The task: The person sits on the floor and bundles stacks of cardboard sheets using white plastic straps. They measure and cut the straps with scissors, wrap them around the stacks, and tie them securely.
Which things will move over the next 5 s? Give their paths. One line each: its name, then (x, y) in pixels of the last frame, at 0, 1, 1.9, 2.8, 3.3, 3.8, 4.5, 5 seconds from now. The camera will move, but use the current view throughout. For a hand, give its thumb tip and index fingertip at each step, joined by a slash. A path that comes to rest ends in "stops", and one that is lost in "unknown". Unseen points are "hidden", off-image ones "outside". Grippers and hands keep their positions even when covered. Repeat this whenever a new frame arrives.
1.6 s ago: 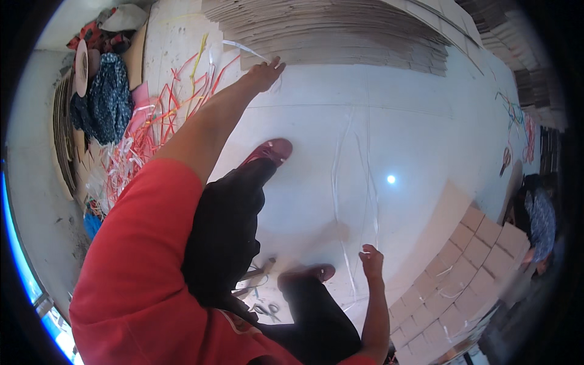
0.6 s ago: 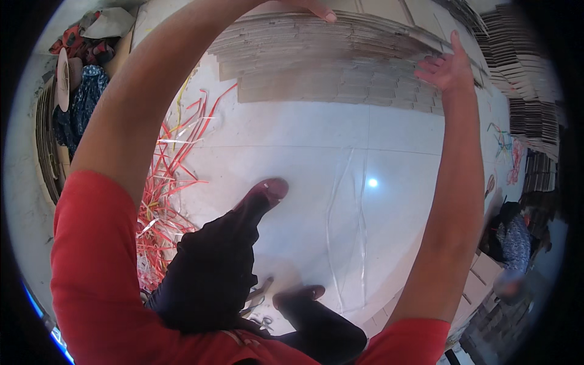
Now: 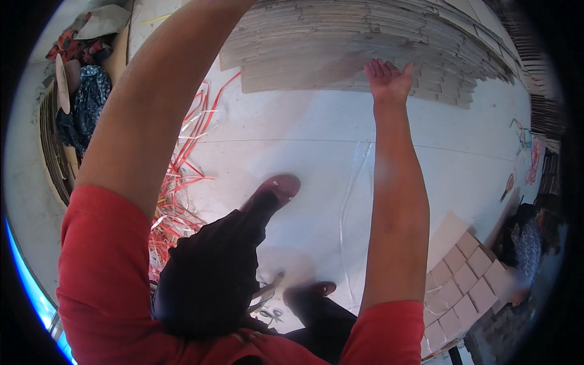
thick stack of flattened cardboard sheets: (356, 27) (342, 29) (347, 48) (349, 122) (413, 236) (391, 254) (374, 225) (379, 231)
left hand: outside outside outside (359, 149)/(395, 56) (421, 284)/(479, 239) (341, 278)/(354, 233) (354, 240)/(365, 198) (354, 241)/(366, 199)
right hand: (411, 64)/(386, 64) (381, 49)/(376, 47) (390, 69)/(379, 66) (395, 115)/(382, 92) (467, 245)/(469, 216) (391, 289)/(388, 282) (396, 255)/(389, 251) (369, 237)/(395, 224)

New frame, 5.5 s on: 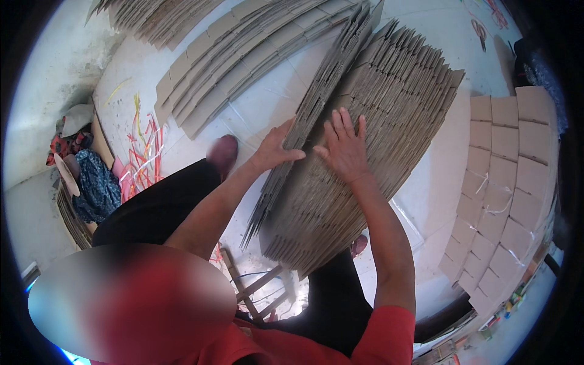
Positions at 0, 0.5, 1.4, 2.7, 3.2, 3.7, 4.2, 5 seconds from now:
thick stack of flattened cardboard sheets: (351, 148) (354, 155) (353, 153) (361, 150) (352, 153) (344, 148) (335, 157) (521, 188)
left hand: (302, 157)/(295, 117) (299, 174)/(295, 139) (285, 161)/(277, 122) (306, 142)/(303, 110) (311, 144)/(305, 113) (309, 138)/(305, 102) (307, 150)/(303, 110) unknown
right hand: (318, 148)/(328, 116) (318, 148)/(325, 120) (319, 145)/(326, 121) (416, 165)/(425, 157) (405, 167)/(406, 160) (384, 155)/(382, 156) (374, 163)/(375, 154) unknown

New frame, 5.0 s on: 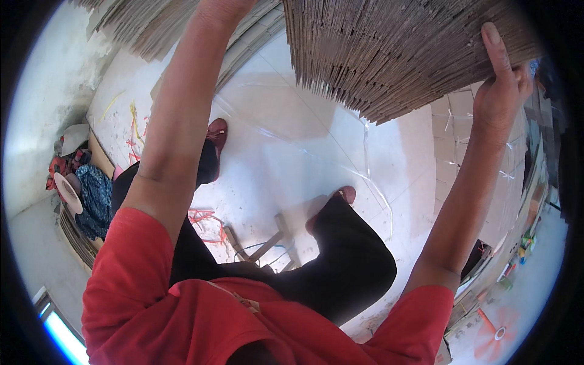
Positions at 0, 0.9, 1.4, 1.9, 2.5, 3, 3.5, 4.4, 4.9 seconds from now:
thick stack of flattened cardboard sheets: (392, 41) (353, 98) (318, 134) (322, 133) (332, 120) (335, 118) (335, 113) (336, 114) (322, 108)
left hand: outside (328, 17)/outside (302, 124)/(292, 95) (303, 122)/(295, 94) (304, 128)/(294, 98) (304, 132)/(290, 101) (304, 132)/(291, 101) (303, 131)/(291, 97) (293, 113)/(290, 82)
right hand: (482, 34)/(492, 27) (432, 82)/(427, 81) (346, 136)/(343, 139) (361, 149)/(354, 146) (393, 92)/(389, 99) (402, 87)/(397, 93) (409, 52)/(408, 45) (414, 94)/(420, 91) (358, 106)/(354, 106)

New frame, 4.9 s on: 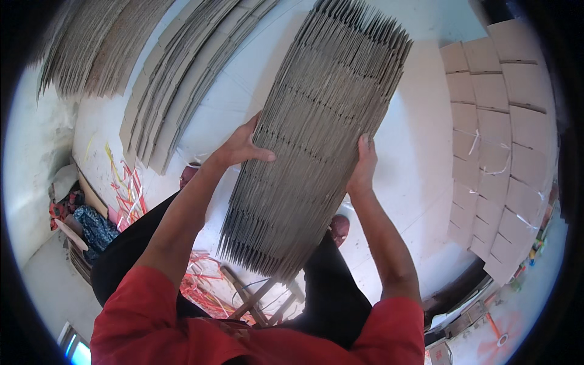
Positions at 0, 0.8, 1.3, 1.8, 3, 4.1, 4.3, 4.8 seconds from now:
right hand: (364, 135)/(359, 128) (407, 59)/(409, 63) (403, 52)/(411, 52) (394, 46)/(404, 47) (375, 33)/(388, 35) (358, 23)/(377, 20) (370, 28)/(370, 4) (365, 28)/(348, 9)

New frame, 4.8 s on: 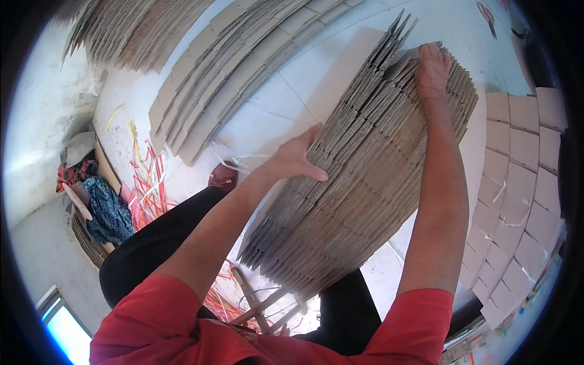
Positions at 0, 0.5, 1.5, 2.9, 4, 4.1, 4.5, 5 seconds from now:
thick stack of flattened cardboard sheets: (365, 169) (366, 170) (352, 177) stops
single flattened cardboard sheet: hidden hidden (221, 29) (199, 51) (295, 68) (308, 90) (326, 121) (308, 134)
left hand: (325, 178)/(319, 123) (326, 178)/(319, 125) (223, 51)/(204, 31) (204, 11)/(198, 10) (285, 75)/(279, 45) (299, 92)/(298, 63) (312, 142)/(319, 117) (319, 153)/(326, 138)
right hand: (429, 63)/(416, 39) (421, 53)/(414, 34) (317, 144)/(331, 128) (321, 145)/(333, 126) (316, 141)/(327, 119) (318, 141)/(329, 124) (330, 132)/(335, 133) (325, 130)/(337, 115)

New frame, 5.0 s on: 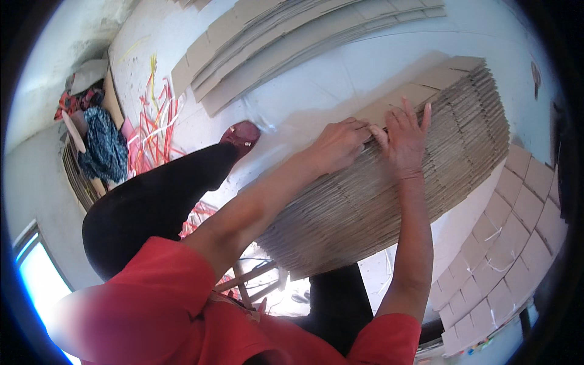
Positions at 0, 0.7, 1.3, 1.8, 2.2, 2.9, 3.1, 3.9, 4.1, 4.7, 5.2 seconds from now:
long white plastic strap: (266, 123) (338, 98) (355, 97) (353, 81) (358, 75) (356, 93) (359, 89) (371, 77) (372, 75) (387, 69) (428, 84)
left hand: (361, 145)/(373, 132) (334, 88)/(333, 84) (359, 81)/(359, 86) (365, 59)/(363, 62) (317, 121)/(322, 113) (349, 82)/(354, 78) (359, 69)/(363, 65) (375, 81)/(369, 81) (373, 78)/(372, 82) (394, 42)/(401, 43) (445, 76)/(433, 86)

